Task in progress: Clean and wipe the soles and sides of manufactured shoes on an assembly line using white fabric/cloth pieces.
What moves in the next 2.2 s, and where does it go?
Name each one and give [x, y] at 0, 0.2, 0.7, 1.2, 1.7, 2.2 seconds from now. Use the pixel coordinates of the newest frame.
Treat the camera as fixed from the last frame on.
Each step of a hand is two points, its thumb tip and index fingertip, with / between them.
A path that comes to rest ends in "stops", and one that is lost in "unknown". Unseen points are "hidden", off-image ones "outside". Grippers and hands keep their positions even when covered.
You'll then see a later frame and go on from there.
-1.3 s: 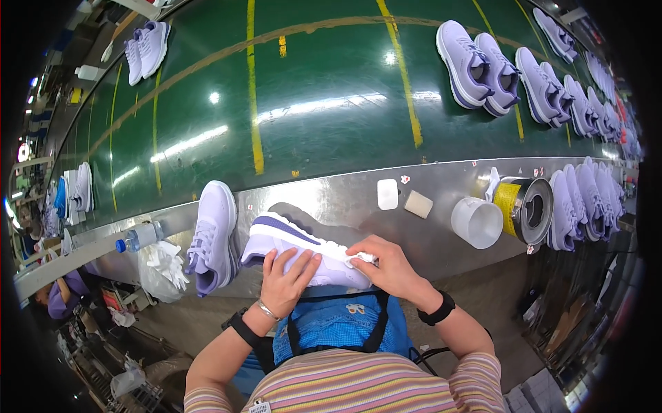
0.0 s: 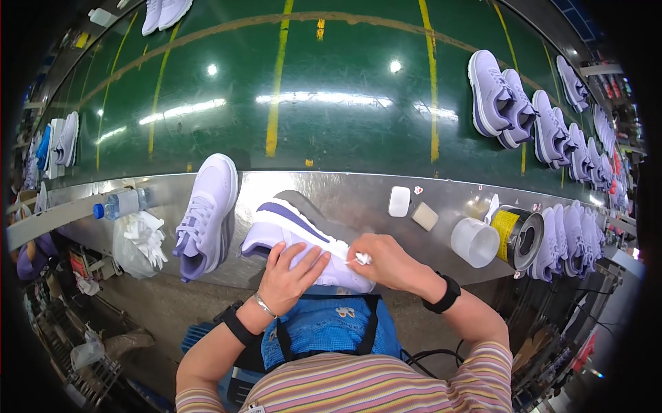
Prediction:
small white cloth: [362, 258] [365, 256] [359, 254] [376, 241] [366, 264] [363, 261]
right hand: [353, 261]/[354, 257] [355, 261]/[356, 257] [355, 261]/[354, 254] [362, 248]/[363, 244] [349, 266]/[352, 263] [346, 263]/[349, 261]

